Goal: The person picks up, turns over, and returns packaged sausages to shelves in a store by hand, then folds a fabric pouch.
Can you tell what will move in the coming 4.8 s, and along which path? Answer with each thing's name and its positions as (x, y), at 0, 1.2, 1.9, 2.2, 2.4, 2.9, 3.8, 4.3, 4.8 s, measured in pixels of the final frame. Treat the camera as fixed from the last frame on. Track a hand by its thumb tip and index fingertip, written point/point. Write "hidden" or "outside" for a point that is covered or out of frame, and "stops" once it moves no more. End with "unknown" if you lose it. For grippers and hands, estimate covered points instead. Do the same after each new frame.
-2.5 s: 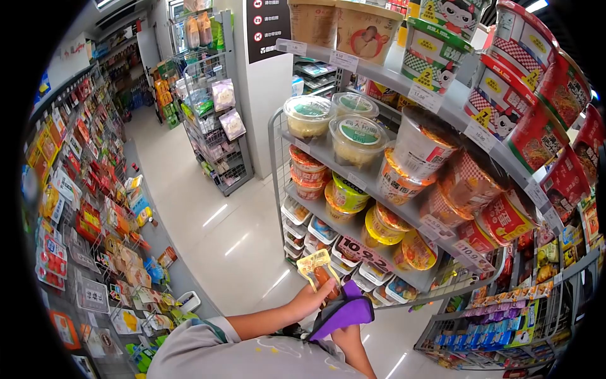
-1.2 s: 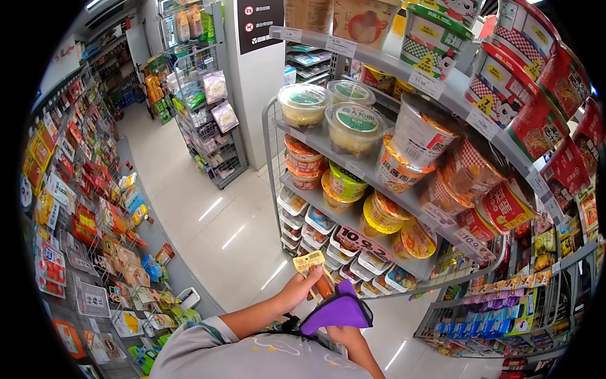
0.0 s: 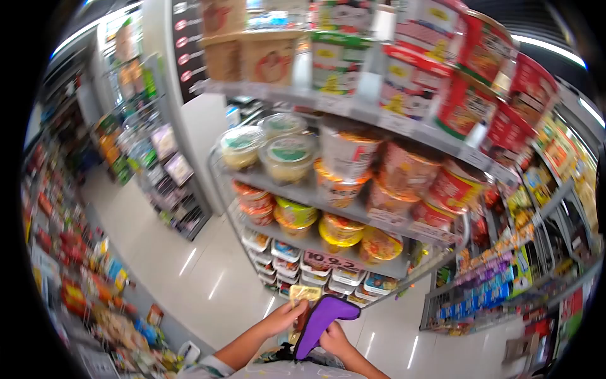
sausage in yellow packet: (301, 311) (304, 304) hidden hidden hidden (306, 281) (287, 274) (322, 289) (311, 266)
purple and black fabric pouch: (323, 320) (340, 303) (326, 296) (329, 296) (322, 296) (313, 300) (305, 304) (340, 309) (327, 290)
left hand: (305, 304)/(307, 314) (300, 317)/(311, 314) (316, 315)/(319, 298) (309, 308)/(311, 297) (310, 300)/(310, 288) (305, 291)/(306, 278) (282, 269)/(294, 271) (324, 294)/(327, 288) (307, 263)/(318, 260)
right hand: (318, 324)/(314, 321) (332, 326)/(333, 317) (324, 317)/(334, 303) (330, 313)/(337, 302) (323, 316)/(327, 306) (314, 324)/(315, 311) (310, 333)/(307, 319) (334, 315)/(339, 305) (327, 307)/(330, 295)

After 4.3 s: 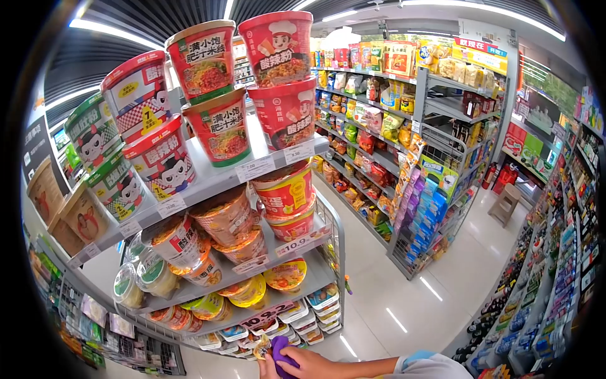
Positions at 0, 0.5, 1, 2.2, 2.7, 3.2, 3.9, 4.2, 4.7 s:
sausage in yellow packet: (262, 351) (233, 343) (235, 335) (240, 347) (232, 343) (245, 337) (264, 338) (270, 340) (269, 333)
purple and black fabric pouch: (283, 357) (267, 348) (276, 354) (277, 363) (282, 348) (283, 327) (295, 330) (292, 345) (294, 341)
left hand: (264, 354)/(268, 345) (225, 344)/(236, 334) (222, 332)/(235, 326) (238, 343)/(247, 342) (233, 339)/(234, 340) (239, 330)/(247, 342) (261, 332)/(270, 338) (271, 337)/(278, 346) (267, 334)/(272, 335)
right hand: (282, 365)/(280, 355) (278, 360)/(273, 349) (269, 348)/(258, 345) (271, 368)/(267, 364) (283, 354)/(281, 358) (283, 330)/(277, 332) (295, 326)/(286, 324) (289, 342)/(282, 337) (294, 339)/(287, 336)

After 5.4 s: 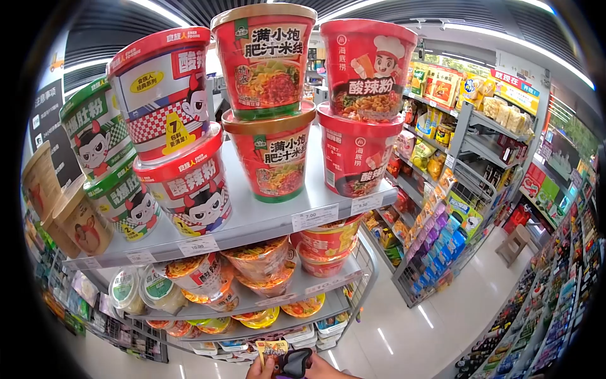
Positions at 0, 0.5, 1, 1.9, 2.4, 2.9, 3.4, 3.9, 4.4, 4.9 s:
sausage in yellow packet: (272, 356) (276, 355) (281, 357) (281, 361) (280, 357) (287, 353) (283, 354) (268, 350) outside outside
purple and black fabric pouch: (294, 364) (292, 371) (292, 373) (301, 371) (297, 366) (305, 361) (298, 371) outside outside outside
left hand: (270, 359)/(276, 360) (283, 367)/(277, 351) (285, 371)/(283, 357) (289, 377)/(288, 366) (286, 369)/(289, 362) (290, 366)/(293, 358) (289, 365)/(292, 357) (269, 357)/(276, 351) outside outside
right hand: (296, 366)/(294, 356) (290, 369)/(287, 365) (292, 368)/(289, 366) (297, 362)/(297, 365) (296, 361)/(293, 354) (302, 355)/(299, 351) (297, 367)/(294, 360) outside/(296, 370) outside outside

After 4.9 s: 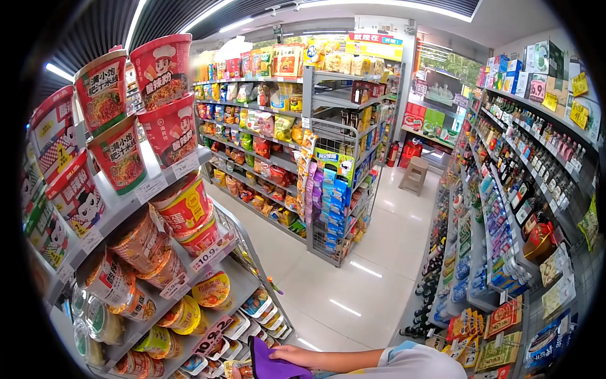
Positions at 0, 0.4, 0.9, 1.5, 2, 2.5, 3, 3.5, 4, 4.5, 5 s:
sausage in yellow packet: (239, 370) (240, 374) (236, 374) (231, 366) (238, 350) (265, 346) (258, 316) (255, 306) (262, 304) hidden hidden
purple and black fabric pouch: (273, 363) (270, 361) (266, 360) (263, 357) (266, 363) (330, 335) (288, 337) (268, 323) (283, 329) (342, 304) (401, 261)
left hand: (233, 369)/(247, 370) (228, 367)/(246, 371) (234, 367)/(250, 371) (239, 362)/(247, 366) (229, 342)/(243, 336) (260, 341)/(263, 335) (257, 316)/(260, 312) (254, 321)/(257, 320) (263, 320)/(266, 320) (337, 303)/(333, 302) (397, 257)/(394, 251)
right hand: (270, 356)/(262, 358) (263, 358)/(259, 364) (261, 362)/(258, 363) (258, 359)/(255, 360) (281, 361)/(264, 357) (323, 317)/(312, 322) (270, 322)/(271, 323) (253, 303)/(261, 305) (269, 309)/(279, 314) (338, 292)/(337, 292) (404, 261)/(401, 259)

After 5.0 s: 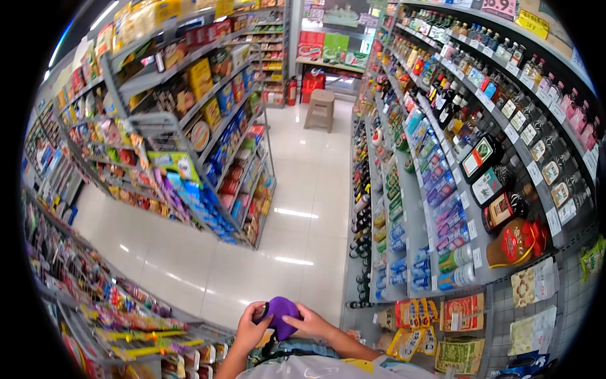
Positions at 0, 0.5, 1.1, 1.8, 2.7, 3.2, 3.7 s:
purple and black fabric pouch: (281, 316) (296, 207) (311, 150) (341, 107) (334, 86) (327, 68) (324, 65)
left hand: (272, 316)/(265, 306) (295, 209)/(292, 204) (311, 147)/(311, 148) (345, 104)/(344, 110) (329, 89)/(327, 85) (322, 65)/(323, 67) (316, 55)/(321, 59)
right hand: (284, 318)/(283, 306) (298, 216)/(306, 206) (318, 147)/(323, 145) (344, 112)/(344, 113) (337, 81)/(341, 85) (332, 67)/(333, 71) (331, 71)/(327, 74)

